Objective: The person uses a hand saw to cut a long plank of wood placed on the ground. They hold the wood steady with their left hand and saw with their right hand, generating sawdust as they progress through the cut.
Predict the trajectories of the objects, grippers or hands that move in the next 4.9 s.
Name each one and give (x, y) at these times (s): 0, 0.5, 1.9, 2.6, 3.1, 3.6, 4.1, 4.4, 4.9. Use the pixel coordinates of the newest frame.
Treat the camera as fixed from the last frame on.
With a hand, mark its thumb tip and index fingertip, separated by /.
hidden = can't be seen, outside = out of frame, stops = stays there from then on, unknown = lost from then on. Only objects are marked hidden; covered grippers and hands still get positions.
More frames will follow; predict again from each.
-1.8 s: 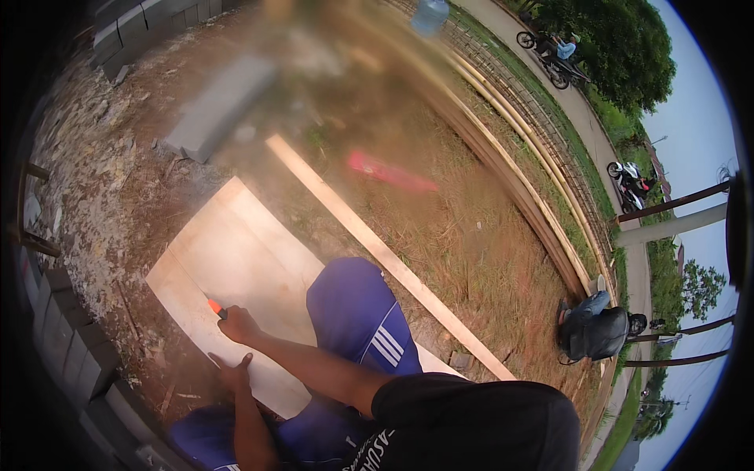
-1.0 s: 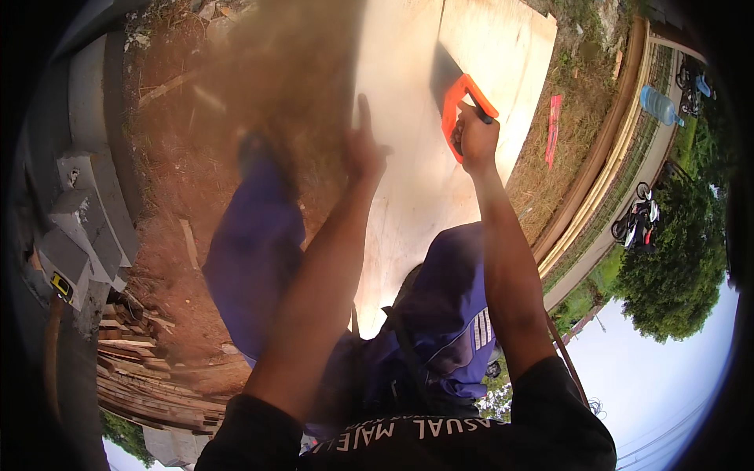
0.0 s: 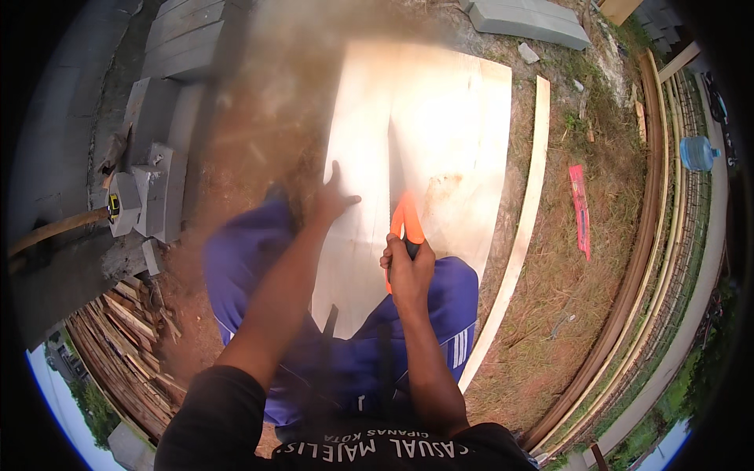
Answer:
hand saw with orange handle: (403, 198) (391, 202) (382, 163) (395, 126) (392, 129) (395, 133) (395, 134) (395, 222) (396, 236)
right hand: (391, 235)/(390, 235) (384, 245)/(387, 233) (379, 190)/(381, 204) (388, 152)/(390, 165) (389, 157)/(389, 168) (395, 163)/(391, 173) (392, 169)/(392, 179) (390, 250)/(390, 263) (390, 264)/(390, 273)

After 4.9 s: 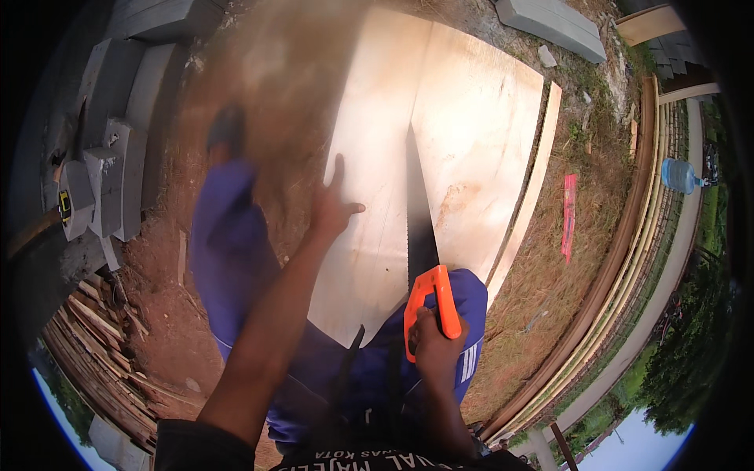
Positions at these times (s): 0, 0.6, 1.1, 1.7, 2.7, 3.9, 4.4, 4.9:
hand saw with orange handle: (425, 261) (410, 200) (416, 209) (415, 160) (418, 153) (412, 216) (410, 226) (412, 235)
right hand: (418, 293)/(418, 304) (407, 238)/(408, 251) (416, 243)/(417, 253) (415, 197)/(417, 211) (414, 190)/(415, 203) (411, 254)/(412, 263) (406, 266)/(408, 276) (409, 272)/(409, 287)

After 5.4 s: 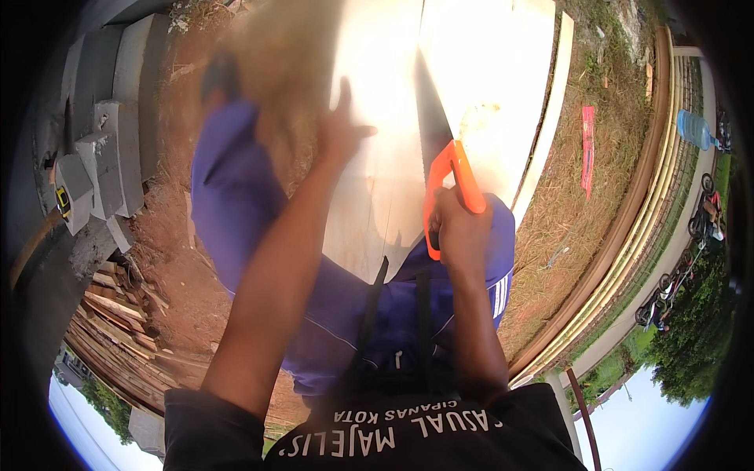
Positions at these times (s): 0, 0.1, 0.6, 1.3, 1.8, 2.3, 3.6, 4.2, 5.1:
hand saw with orange handle: (442, 142) (452, 191) (448, 197) (442, 73) (442, 76) (440, 77) (442, 196) (437, 125) (429, 185)
right hand: (442, 186)/(441, 199) (451, 224)/(450, 235) (448, 230)/(448, 243) (436, 109)/(438, 119) (435, 119)/(439, 135) (428, 116)/(432, 130) (434, 234)/(441, 251) (432, 165)/(437, 179) (418, 216)/(418, 223)

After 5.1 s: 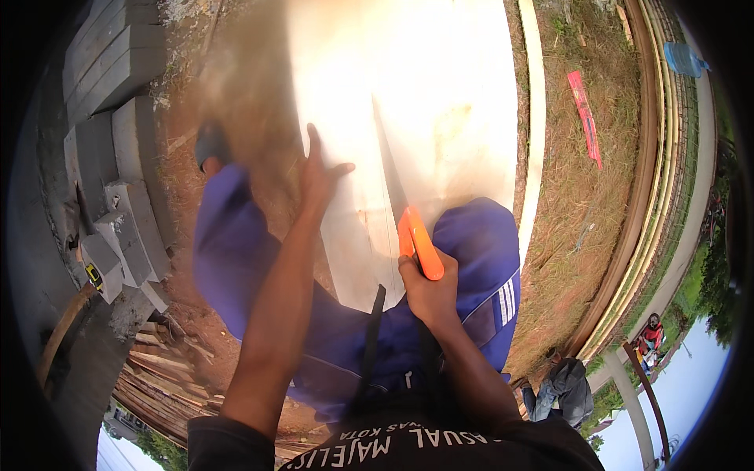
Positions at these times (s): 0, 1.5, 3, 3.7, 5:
hand saw with orange handle: (403, 210) (396, 168) (391, 175) (387, 146) (382, 134)
right hand: (398, 242)/(401, 248) (402, 207)/(408, 225) (397, 224)/(402, 233) (390, 192)/(396, 203) (389, 182)/(396, 194)

